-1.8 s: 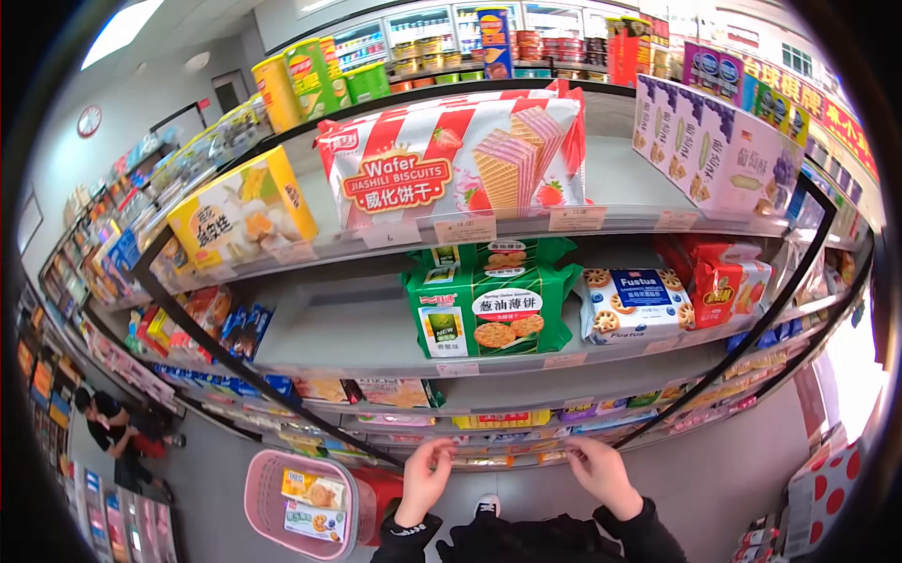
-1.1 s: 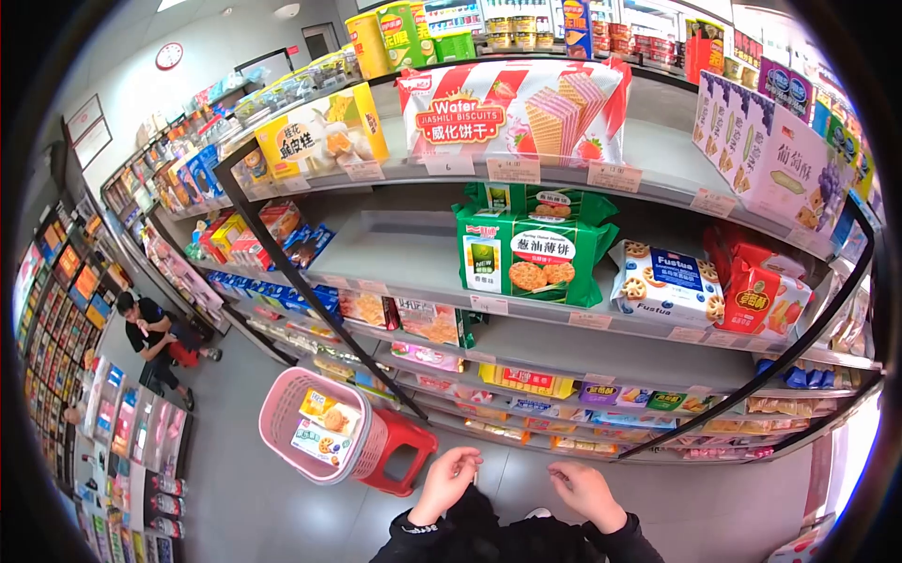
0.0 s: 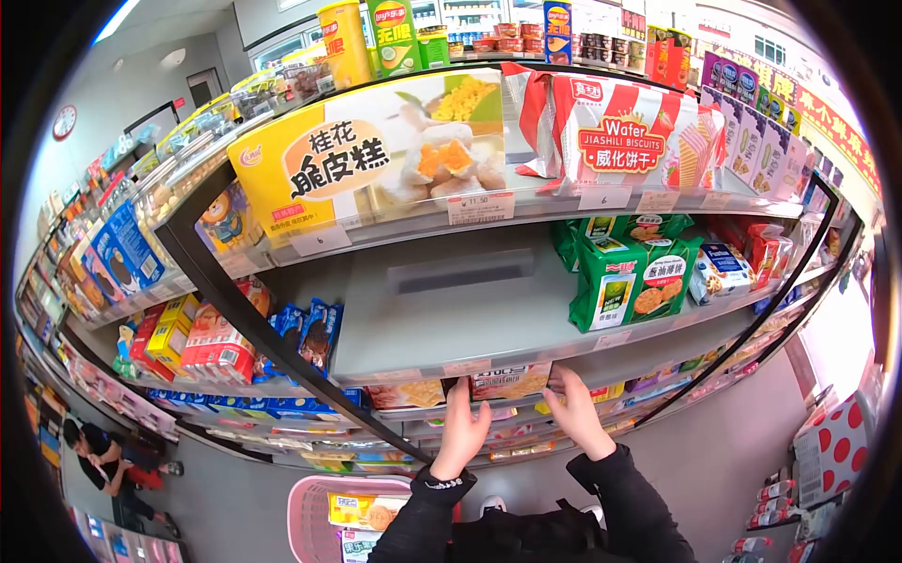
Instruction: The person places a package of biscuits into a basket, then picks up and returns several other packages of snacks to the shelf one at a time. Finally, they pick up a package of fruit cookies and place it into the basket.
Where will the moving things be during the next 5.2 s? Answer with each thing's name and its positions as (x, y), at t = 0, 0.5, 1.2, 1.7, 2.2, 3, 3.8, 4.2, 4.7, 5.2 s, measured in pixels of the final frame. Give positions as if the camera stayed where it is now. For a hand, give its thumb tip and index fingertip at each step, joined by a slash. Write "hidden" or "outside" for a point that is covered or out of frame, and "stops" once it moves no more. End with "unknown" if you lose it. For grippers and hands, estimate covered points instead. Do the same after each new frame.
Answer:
green and white walnut biscuit pack: (510, 380) (526, 398) (481, 361) (457, 258) (460, 240) (484, 259) stops
green and white walnut biscuit pack: hidden hidden hidden hidden hidden hidden hidden hidden (527, 391) (496, 437)
left hand: (483, 404)/(462, 372) (496, 419)/(480, 389) (434, 398)/(408, 358) (418, 240)/(421, 234) (428, 221)/(428, 207) (456, 352)/(453, 330) (486, 369)/(477, 352) (489, 366)/(478, 348) (509, 428)/(488, 403) (477, 495)/(441, 465)
right hand: (545, 394)/(553, 367) (556, 407)/(565, 399) (540, 432)/(554, 357) (510, 262)/(498, 243) (496, 216)/(494, 205) (541, 384)/(533, 362) (535, 364)/(545, 332) (536, 361)/(545, 333) (566, 420)/(576, 374) (559, 482)/(560, 438)

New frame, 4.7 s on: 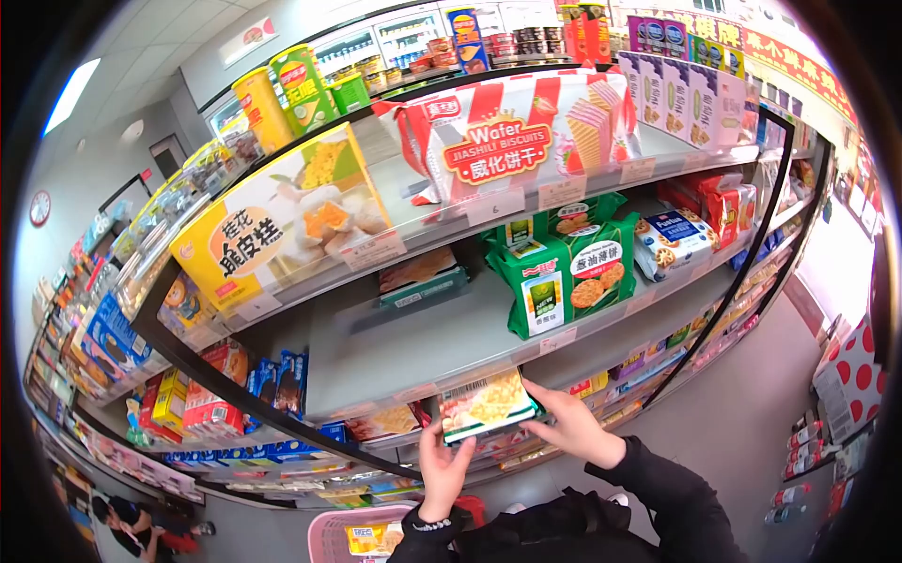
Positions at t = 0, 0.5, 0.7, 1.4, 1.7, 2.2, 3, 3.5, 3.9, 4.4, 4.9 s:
green and white walnut biscuit pack: (486, 404) (452, 454) (405, 381) (401, 272) (405, 275) (399, 279) (413, 277) stops
green and white walnut biscuit pack: hidden hidden hidden hidden hidden hidden hidden (472, 383) (494, 415) (441, 438) (383, 291)
left hand: (473, 442)/(449, 421) (446, 510)/(403, 485) (398, 449)/(362, 417) (372, 285)/(363, 263) (379, 289)/(378, 268) (373, 305)/(368, 269) (465, 409)/(437, 380) (458, 399)/(445, 384) (464, 460)/(451, 444) (410, 503)/(385, 485) (349, 311)/(338, 294)
right hand: (526, 427)/(526, 381) (521, 489)/(503, 449) (477, 427)/(462, 373) (426, 268)/(431, 240) (445, 269)/(440, 249) (441, 280)/(438, 252) (498, 379)/(503, 346) (500, 380)/(506, 351) (534, 447)/(538, 409) (515, 482)/(512, 429) (432, 283)/(437, 262)

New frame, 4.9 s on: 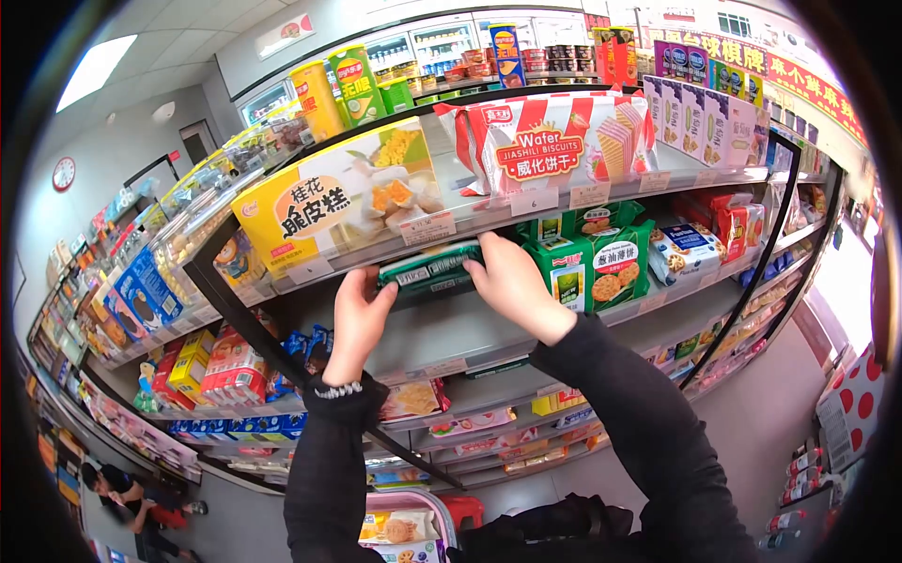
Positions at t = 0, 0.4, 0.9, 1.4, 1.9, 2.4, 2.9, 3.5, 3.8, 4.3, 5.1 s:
green and white walnut biscuit pack: (430, 266) (435, 251) (446, 246) stops
green and white walnut biscuit pack: hidden hidden hidden hidden hidden (517, 383) (495, 428) (448, 299) (463, 295) (469, 295) (469, 306)
left hand: (393, 286)/(383, 270) (402, 263)/(394, 242) (417, 333)/(400, 289) (487, 394)/(472, 368) (484, 367)/(479, 356) (484, 399)/(490, 392) (464, 470)/(455, 441) (415, 331)/(406, 303) (432, 326)/(425, 302) (435, 324)/(426, 300) (439, 325)/(430, 302)
right hand: (473, 265)/(478, 247) (472, 244)/(470, 229) (472, 283)/(467, 246) (531, 362)/(531, 348) (523, 347)/(523, 340) (545, 381)/(547, 364) (552, 456)/(548, 417) (516, 327)/(508, 291) (517, 322)/(516, 282) (521, 330)/(517, 297) (511, 331)/(514, 297)

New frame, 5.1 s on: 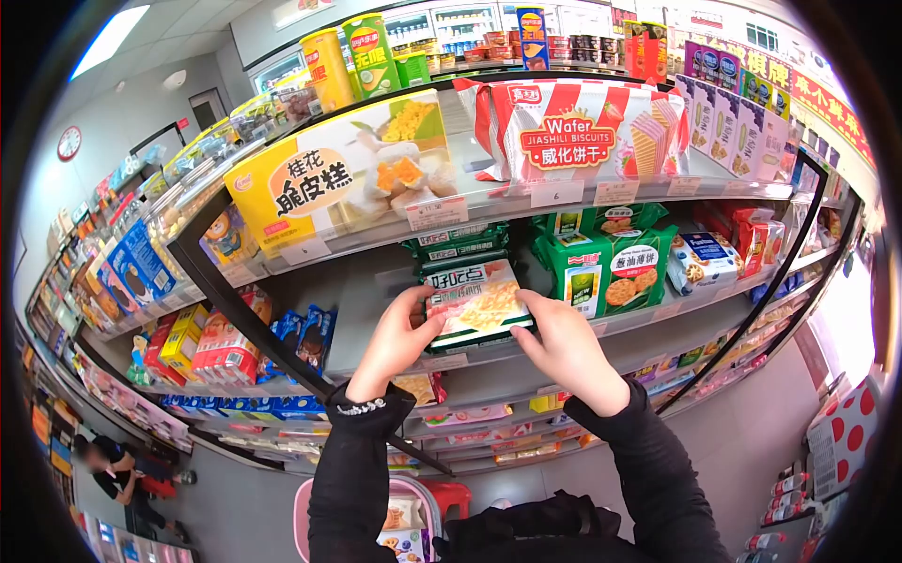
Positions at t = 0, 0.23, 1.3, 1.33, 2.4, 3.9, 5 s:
green and white walnut biscuit pack: (457, 235) (457, 235) (452, 253) (452, 257) (465, 286) (483, 291) (485, 293)
green and white walnut biscuit pack: (476, 301) (470, 304) (474, 239) stops
red and white biscuit pack: (417, 388) (417, 388) (417, 388) (417, 388) (417, 388) hidden (391, 392)
left hand: (442, 317)/(434, 291) (434, 318)/(428, 294) (416, 248)/(412, 226) (415, 254)/(411, 230) (418, 301)/(410, 284) (453, 312)/(443, 277) (389, 424)/(361, 399)
right hand: (519, 331)/(525, 295) (515, 332)/(514, 301) (496, 272)/(497, 227) (497, 278)/(499, 231) (509, 319)/(524, 285) (533, 350)/(540, 292) (433, 392)/(437, 383)

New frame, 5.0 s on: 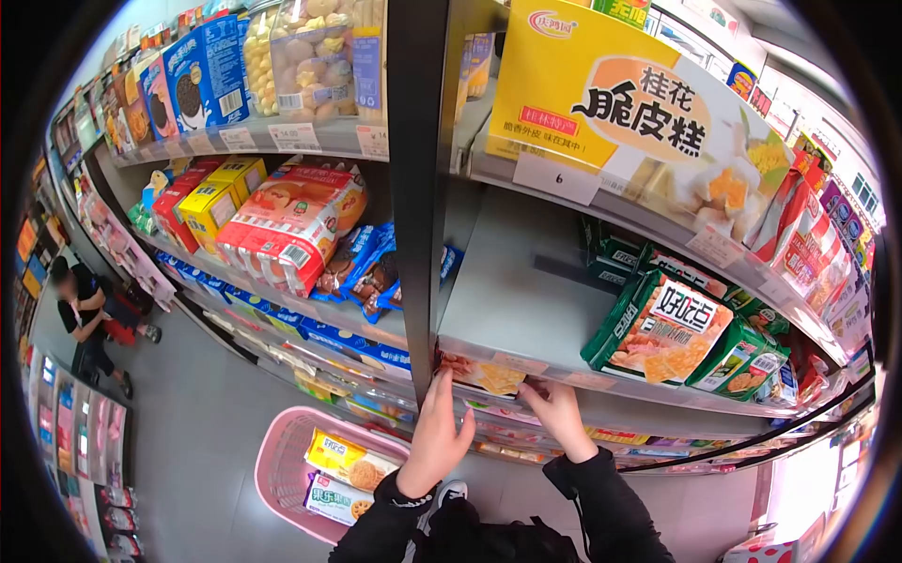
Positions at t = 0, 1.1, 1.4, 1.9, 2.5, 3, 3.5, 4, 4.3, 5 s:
red and white biscuit pack: (482, 374) (525, 392) (556, 429) (573, 462) (573, 467) (623, 383) (601, 366) (575, 252) (545, 229) (526, 231)
left hand: (469, 413)/(448, 371) (492, 396)/(479, 363) (520, 455)/(498, 417) (532, 502)/(508, 465) (516, 523)/(486, 474) (538, 448)/(527, 406) (533, 441)/(505, 401) (534, 267)/(493, 239) (522, 190)/(514, 178) (526, 177)/(524, 159)
right hand: (521, 389)/(525, 378) (570, 386)/(568, 379) (591, 445)/(581, 421) (616, 473)/(597, 443) (646, 491)/(642, 438) (663, 466)/(690, 433) (669, 427)/(713, 360) (621, 365)/(628, 313) (651, 405)/(654, 377) (679, 440)/(687, 417)

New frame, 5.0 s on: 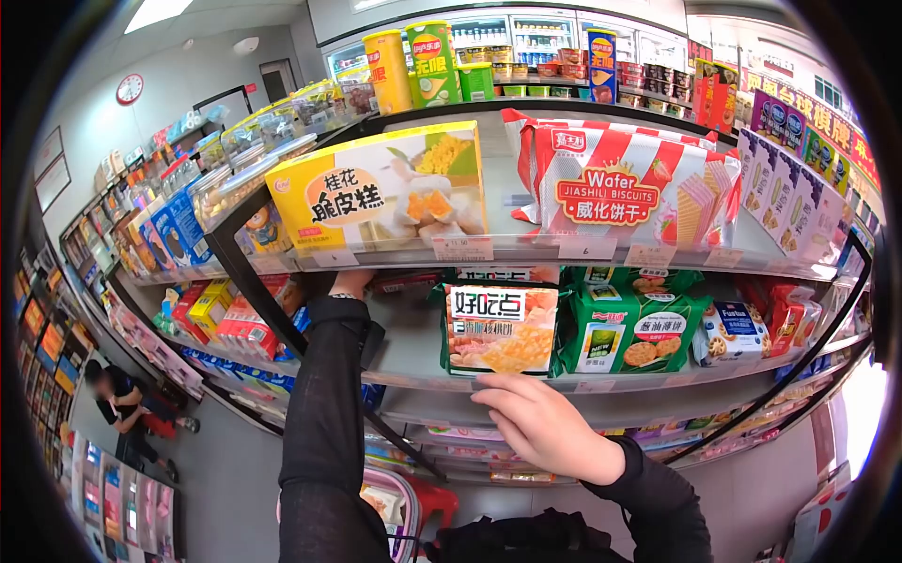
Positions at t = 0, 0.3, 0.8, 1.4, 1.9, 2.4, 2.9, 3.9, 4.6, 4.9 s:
red and white biscuit pack: hidden hidden hidden hidden hidden (451, 441) (402, 428) (401, 430) (461, 409) (463, 407)
left hand: (387, 244)/(386, 230) (383, 310)/(383, 287) (424, 444)/(427, 431) (418, 419)/(406, 398) (408, 420)/(408, 406) (420, 468)/(425, 447) (367, 477)/(363, 434) (370, 451)/(373, 435) (422, 396)/(427, 389) (428, 385)/(427, 375)
right hand: (501, 421)/(486, 397) (472, 435)/(463, 417) (439, 380)/(442, 372) (451, 369)/(458, 361) (460, 385)/(461, 373) (505, 471)/(490, 451) (481, 468)/(457, 451) (448, 383)/(445, 371) (511, 418)/(509, 410) (506, 391)/(506, 369)

